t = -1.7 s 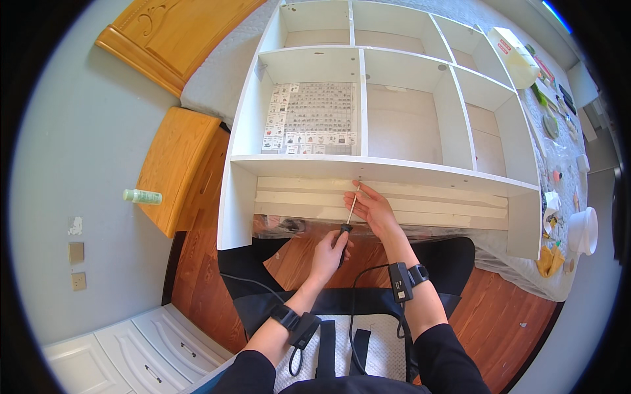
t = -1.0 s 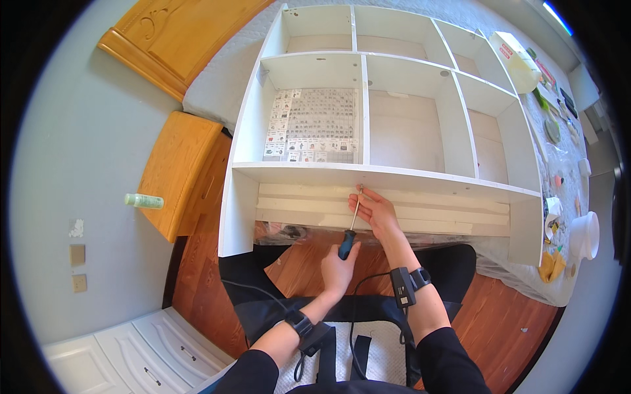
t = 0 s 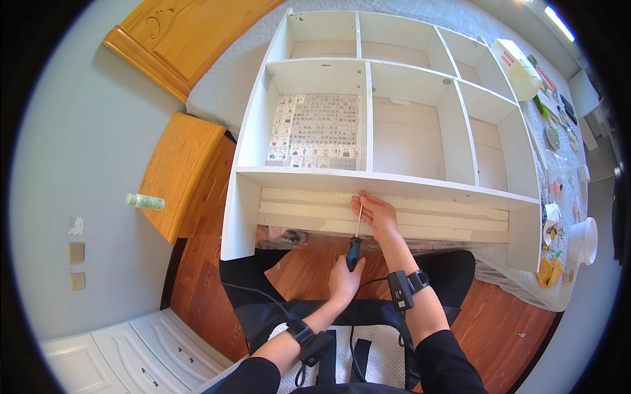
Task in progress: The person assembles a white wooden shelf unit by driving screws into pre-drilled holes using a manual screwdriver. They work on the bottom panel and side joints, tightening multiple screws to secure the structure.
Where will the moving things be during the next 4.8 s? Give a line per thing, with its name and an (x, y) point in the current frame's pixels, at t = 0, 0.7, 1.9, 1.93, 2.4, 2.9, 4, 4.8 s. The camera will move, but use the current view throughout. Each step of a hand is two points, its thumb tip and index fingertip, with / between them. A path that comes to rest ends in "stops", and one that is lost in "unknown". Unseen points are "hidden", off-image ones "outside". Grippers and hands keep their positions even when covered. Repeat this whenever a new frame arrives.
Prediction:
left hand: (365, 255)/(353, 261) (353, 263)/(352, 264) (362, 244)/(366, 257) (361, 244)/(368, 257) (363, 249)/(354, 255) (363, 244)/(357, 256) (368, 250)/(358, 261) (366, 245)/(363, 259)

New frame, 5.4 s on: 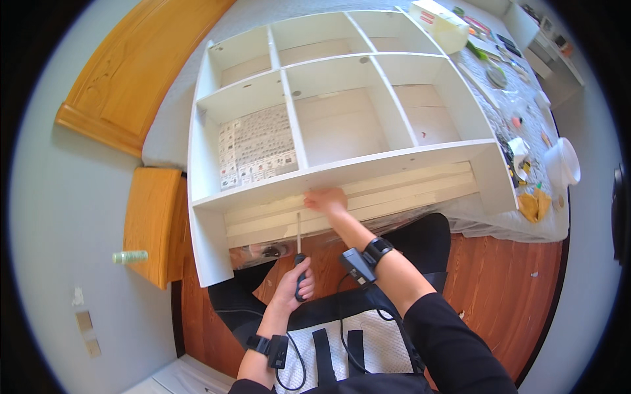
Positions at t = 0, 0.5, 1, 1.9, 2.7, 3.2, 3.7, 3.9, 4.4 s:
blue and black screwdriver: (300, 256) (281, 270) (279, 270) (276, 269) (288, 265) (285, 267) (280, 268) (280, 269) (273, 271)
left hand: (306, 259)/(306, 276) (288, 273)/(289, 288) (288, 275)/(288, 288) (290, 274)/(287, 286) (299, 273)/(295, 284) (297, 275)/(292, 287) (292, 276)/(288, 287) (291, 277)/(289, 288) (285, 277)/(281, 286)

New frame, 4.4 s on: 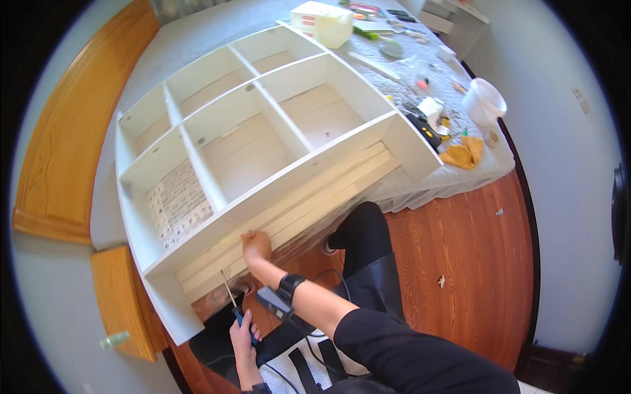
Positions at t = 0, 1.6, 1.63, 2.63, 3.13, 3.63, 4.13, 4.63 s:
blue and black screwdriver: (237, 309) (218, 329) (216, 330) (185, 329) (169, 329) (211, 293) (304, 240) (299, 249)
white wooden shelf unit: (237, 153) (237, 153) (237, 153) (230, 153) (229, 164) (230, 167) stops
left hand: (249, 310)/(250, 320) (229, 327)/(233, 338) (225, 327)/(230, 338) (192, 326)/(196, 331) (175, 326)/(177, 332) (226, 291)/(230, 295) (310, 244)/(314, 250) (305, 253)/(310, 258)
right hand: (243, 234)/(244, 238) (347, 223)/(337, 224) (367, 217)/(357, 216) (424, 165)/(430, 161) (430, 194)/(434, 190) (413, 207)/(419, 204) (362, 220)/(354, 208) (297, 219)/(289, 221)

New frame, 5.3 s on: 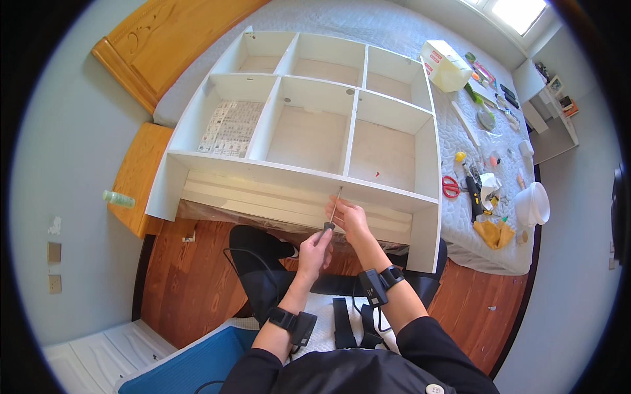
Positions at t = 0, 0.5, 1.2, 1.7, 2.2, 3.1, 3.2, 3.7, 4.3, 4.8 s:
left hand: (329, 230)/(334, 238) (325, 233)/(330, 246) (319, 230)/(329, 242) (321, 231)/(328, 244) (324, 228)/(326, 242) (330, 235)/(330, 250) (325, 233)/(325, 247) (317, 229)/(316, 241) (324, 230)/(329, 244) (325, 236)/(329, 247)
right hand: (338, 200)/(332, 197) (336, 200)/(330, 200) (323, 194)/(318, 195) (324, 194)/(319, 194) stops

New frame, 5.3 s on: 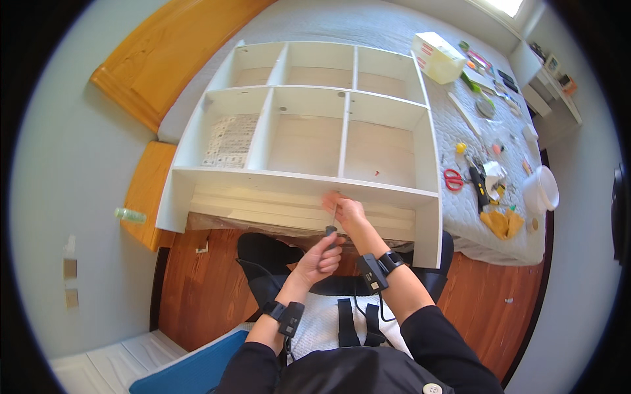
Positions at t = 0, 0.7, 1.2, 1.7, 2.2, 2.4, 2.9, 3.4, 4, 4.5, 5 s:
left hand: (338, 236)/(343, 247) (348, 240)/(345, 248) (344, 243)/(339, 247) (337, 238)/(337, 248) (333, 239)/(327, 251) (324, 232)/(333, 247) (323, 233)/(329, 245) (330, 236)/(335, 246) (325, 235)/(334, 241) (332, 236)/(338, 247) (336, 234)/(341, 247)

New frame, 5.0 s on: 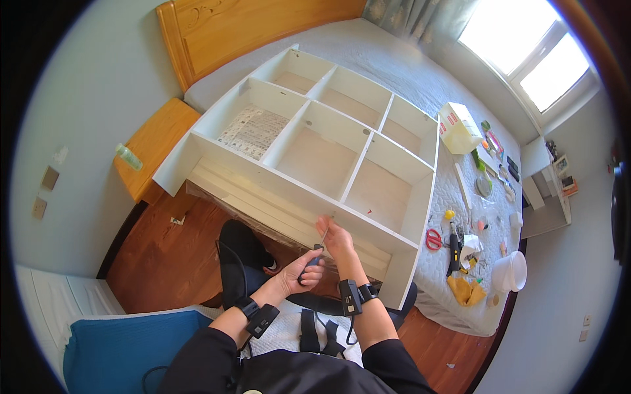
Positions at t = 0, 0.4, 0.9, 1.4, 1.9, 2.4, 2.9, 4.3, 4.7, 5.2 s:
left hand: (320, 252)/(321, 264) (323, 260)/(318, 268) (310, 252)/(312, 263) (310, 262)/(307, 263) (312, 258)/(302, 258) (315, 261)/(307, 262) (311, 255)/(310, 262) (306, 252)/(315, 261) (321, 260)/(316, 269) (322, 260)/(317, 271)
right hand: (332, 218)/(326, 216) (332, 219)/(326, 216) (332, 220)/(325, 216) (330, 220)/(325, 218) (328, 218)/(323, 216) (327, 220)/(321, 217) (332, 213)/(324, 211) (328, 223)/(313, 224) (323, 232)/(314, 231) (325, 232)/(317, 232)

